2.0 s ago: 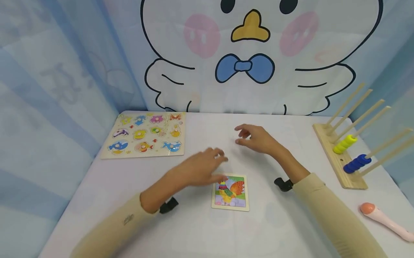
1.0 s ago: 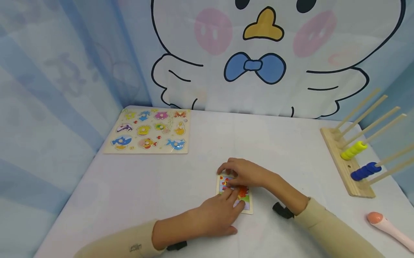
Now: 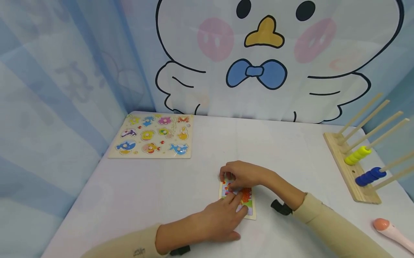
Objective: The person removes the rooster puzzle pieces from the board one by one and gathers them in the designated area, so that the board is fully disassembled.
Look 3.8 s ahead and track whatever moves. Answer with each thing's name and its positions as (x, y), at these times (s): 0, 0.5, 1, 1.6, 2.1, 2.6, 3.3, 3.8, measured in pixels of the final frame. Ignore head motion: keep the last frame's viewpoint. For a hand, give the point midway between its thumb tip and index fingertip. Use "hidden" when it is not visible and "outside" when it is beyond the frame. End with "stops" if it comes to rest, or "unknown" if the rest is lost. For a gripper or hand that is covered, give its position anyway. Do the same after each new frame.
rooster head puzzle piece: (226, 184) (226, 184) (226, 184) (227, 185) (239, 180) (264, 186) stops
right hand: (227, 185) (228, 184) (229, 185) (230, 184) (243, 179) (269, 183) stops

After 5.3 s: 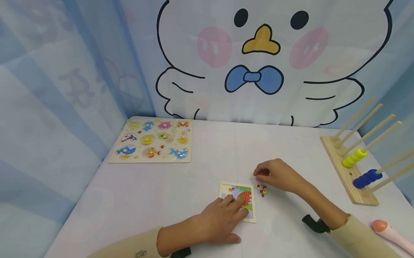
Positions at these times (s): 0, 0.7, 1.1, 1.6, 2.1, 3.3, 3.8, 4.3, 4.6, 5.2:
blue sky puzzle piece: (237, 189) hidden hidden hidden (236, 190) (237, 191) (238, 190) (267, 189) (275, 191) (274, 191)
right hand: (256, 179) (237, 189) (236, 188) (236, 187) (238, 187) (243, 188) (243, 187) (272, 185) (280, 186) (278, 187)

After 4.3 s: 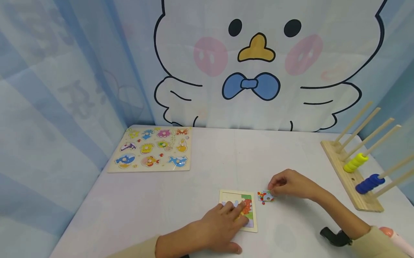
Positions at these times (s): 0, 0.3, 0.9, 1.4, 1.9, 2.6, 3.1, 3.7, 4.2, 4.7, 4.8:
blue sky puzzle piece: (267, 196) (276, 198) stops
right hand: (271, 191) (280, 192) (279, 193) (279, 193) (278, 194) (278, 193) (271, 187) (243, 197) stops

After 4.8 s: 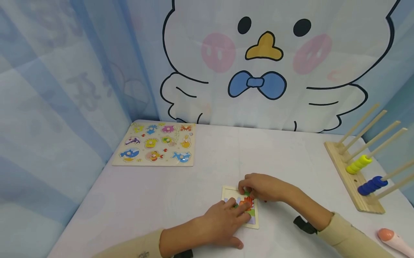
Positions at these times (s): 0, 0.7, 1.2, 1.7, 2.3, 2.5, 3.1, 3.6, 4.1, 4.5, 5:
green and orange tail puzzle piece: (248, 199) (248, 199) (248, 199) (248, 197) (249, 197) (249, 196) (289, 194) (292, 197) stops
right hand: (247, 194) (248, 194) (249, 192) (251, 193) (253, 192) (254, 191) (291, 189) (294, 193) stops

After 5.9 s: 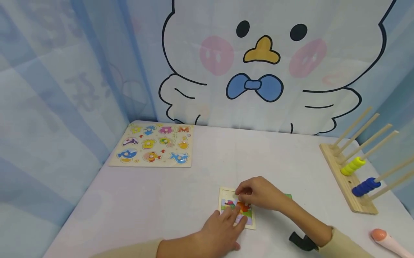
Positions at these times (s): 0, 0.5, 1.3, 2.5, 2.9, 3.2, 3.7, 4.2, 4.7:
rooster chest puzzle piece: (227, 204) (227, 204) (226, 203) (232, 199) (256, 206) (263, 209) stops
right hand: (240, 196) (231, 201) (231, 201) (236, 197) (260, 200) (268, 206) stops

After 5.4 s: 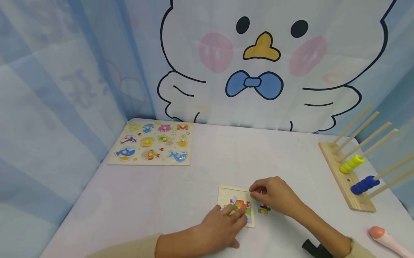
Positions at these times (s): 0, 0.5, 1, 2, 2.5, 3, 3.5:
rooster body puzzle piece: (235, 204) (235, 204) (236, 203) (248, 193) (275, 208) stops
right hand: (251, 193) (238, 201) (239, 201) (254, 191) (279, 201) (281, 204) (278, 205)

